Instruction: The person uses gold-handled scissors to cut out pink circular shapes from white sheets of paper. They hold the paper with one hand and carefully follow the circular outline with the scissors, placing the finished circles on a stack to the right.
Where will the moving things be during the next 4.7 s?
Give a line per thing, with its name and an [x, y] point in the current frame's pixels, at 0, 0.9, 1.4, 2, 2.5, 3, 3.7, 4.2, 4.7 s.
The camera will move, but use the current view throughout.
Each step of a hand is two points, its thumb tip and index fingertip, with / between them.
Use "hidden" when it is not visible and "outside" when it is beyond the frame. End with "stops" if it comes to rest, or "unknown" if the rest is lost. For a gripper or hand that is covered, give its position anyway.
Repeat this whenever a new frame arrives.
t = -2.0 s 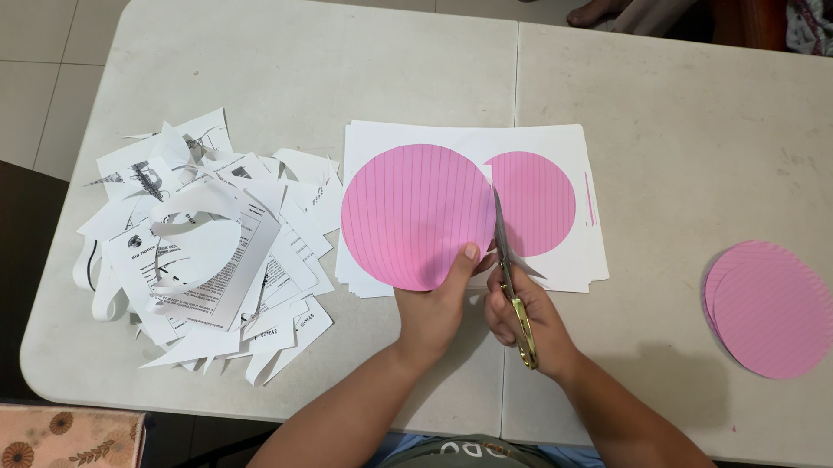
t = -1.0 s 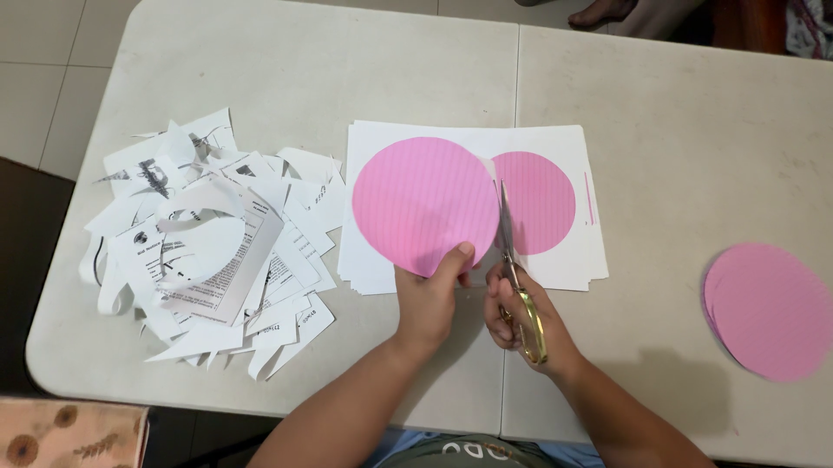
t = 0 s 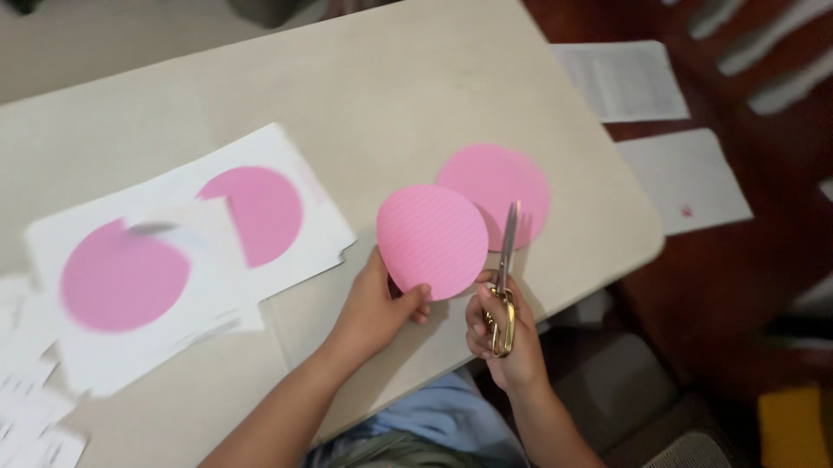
gold-handled scissors: [502, 286] [384, 304] [320, 299] [296, 298] [268, 308] [361, 252] [357, 264] [355, 263] [363, 260]
pink paper circle: [432, 242] [580, 264] stops
white paper offcut: [215, 266] [215, 266] [244, 268] [187, 293] [166, 267] [192, 257] stops
white sheet with two pink circles: [186, 247] [186, 247] [186, 247] [186, 247] [186, 247] [186, 247] [186, 247] [186, 247] [377, 204]
left hand: [426, 286]/[413, 257] [333, 315]/[312, 275] [279, 342]/[224, 307] [166, 331]/[161, 329] [160, 309]/[120, 307] [315, 282]/[278, 253] [319, 283]/[274, 259] [320, 295]/[277, 253] [323, 291]/[296, 242]
right hand: [488, 290]/[478, 281] [365, 329]/[364, 307] [304, 319]/[308, 300] [282, 327]/[285, 308] [253, 335]/[254, 308] [348, 277]/[352, 259] [345, 294]/[357, 273] [344, 293]/[354, 274] [354, 291]/[361, 270]

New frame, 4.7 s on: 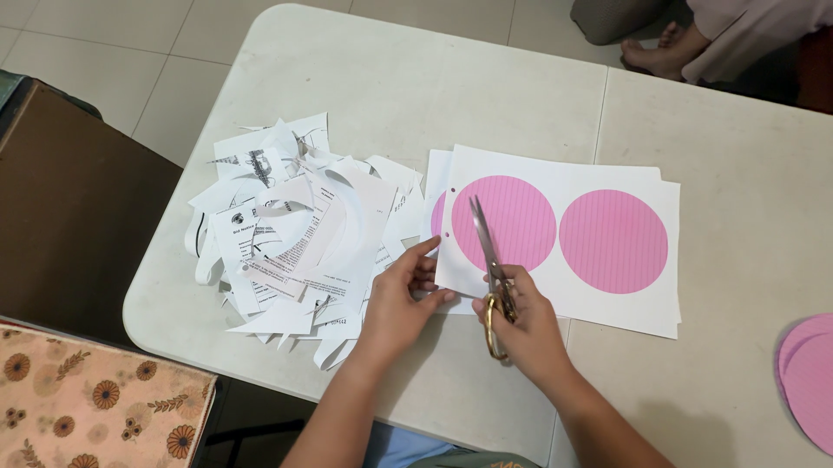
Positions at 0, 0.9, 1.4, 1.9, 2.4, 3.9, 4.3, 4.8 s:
gold-handled scissors: [495, 276] [494, 269] [490, 269] [488, 269] [487, 263] [491, 263] [485, 293] [574, 340]
white sheet with two pink circles: [557, 235] [541, 236] [539, 236] [543, 232] [541, 231] [542, 232] [523, 241] [531, 224]
left hand: [452, 296]/[438, 239] [429, 289]/[419, 246] [437, 303]/[417, 247] [448, 293]/[427, 235] [448, 290]/[431, 235] [446, 289]/[434, 244] [422, 245]/[400, 223] [441, 238]/[425, 176]
right hand: [478, 304]/[488, 284] [485, 303]/[489, 277] [482, 307]/[489, 276] [465, 303]/[483, 277] [462, 294]/[481, 275] [467, 288]/[484, 271] [466, 318]/[483, 304] [561, 340]/[541, 338]

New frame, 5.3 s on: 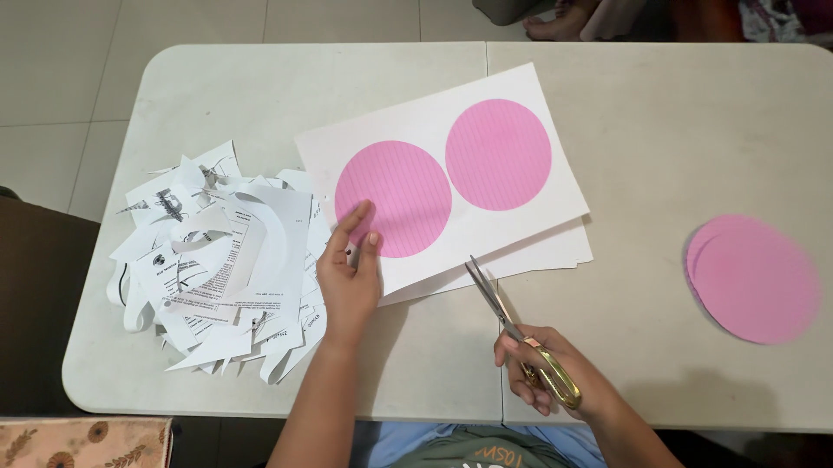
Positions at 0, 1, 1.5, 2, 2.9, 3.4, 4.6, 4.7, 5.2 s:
gold-handled scissors: [514, 333] [503, 317] [501, 312] [500, 320] [507, 311] [508, 309] [497, 284] stops
white sheet with two pink circles: [448, 178] [473, 213] [470, 217] [458, 225] [449, 217] [456, 219] [473, 217] stops
left hand: [376, 233]/[367, 205] [402, 258]/[386, 217] [402, 263]/[386, 220] [398, 259]/[379, 217] [401, 262]/[379, 214] [400, 260]/[384, 221] [402, 269]/[393, 219] stops
right hand: [509, 333]/[503, 362] [493, 314]/[483, 345] [488, 307]/[484, 342] [489, 317]/[491, 356] [510, 301]/[497, 347] [511, 303]/[502, 347] [479, 289]/[470, 304] [477, 287]/[471, 301] [480, 290]/[466, 293]

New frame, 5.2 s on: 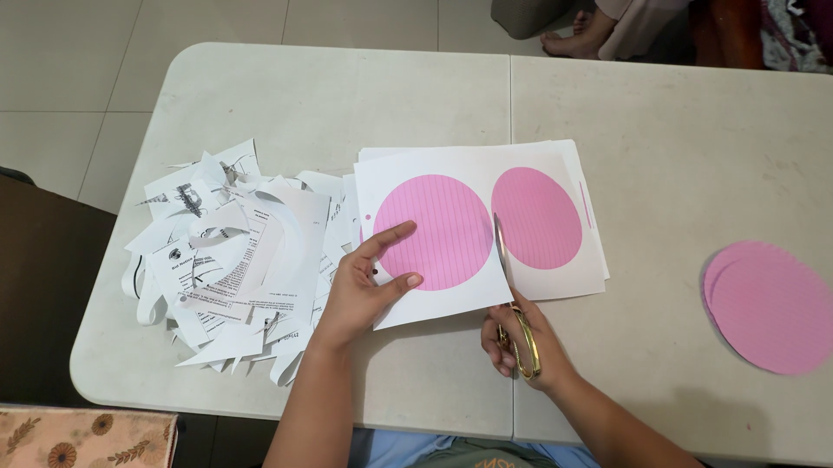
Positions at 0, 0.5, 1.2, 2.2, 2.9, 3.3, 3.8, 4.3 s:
gold-handled scissors: [512, 296] [511, 300] [513, 299] [513, 301] [511, 302] [513, 295] [506, 278] [513, 275]
white sheet with two pink circles: [492, 226] [495, 227] [496, 229] [500, 262] [498, 268] [502, 281] [494, 266] [495, 261]
left hand: [422, 280]/[412, 230] [423, 282]/[414, 229] [424, 287]/[415, 232] [417, 283]/[418, 243] [416, 289]/[419, 250] [416, 296]/[422, 257] [408, 274]/[418, 235] [411, 269]/[426, 233]
right hand: [493, 302]/[478, 304] [493, 310]/[475, 294] [494, 306]/[476, 296] [501, 304]/[487, 302] [501, 311]/[488, 302] [495, 297]/[486, 309] [494, 282]/[491, 297] [493, 270]/[490, 289]

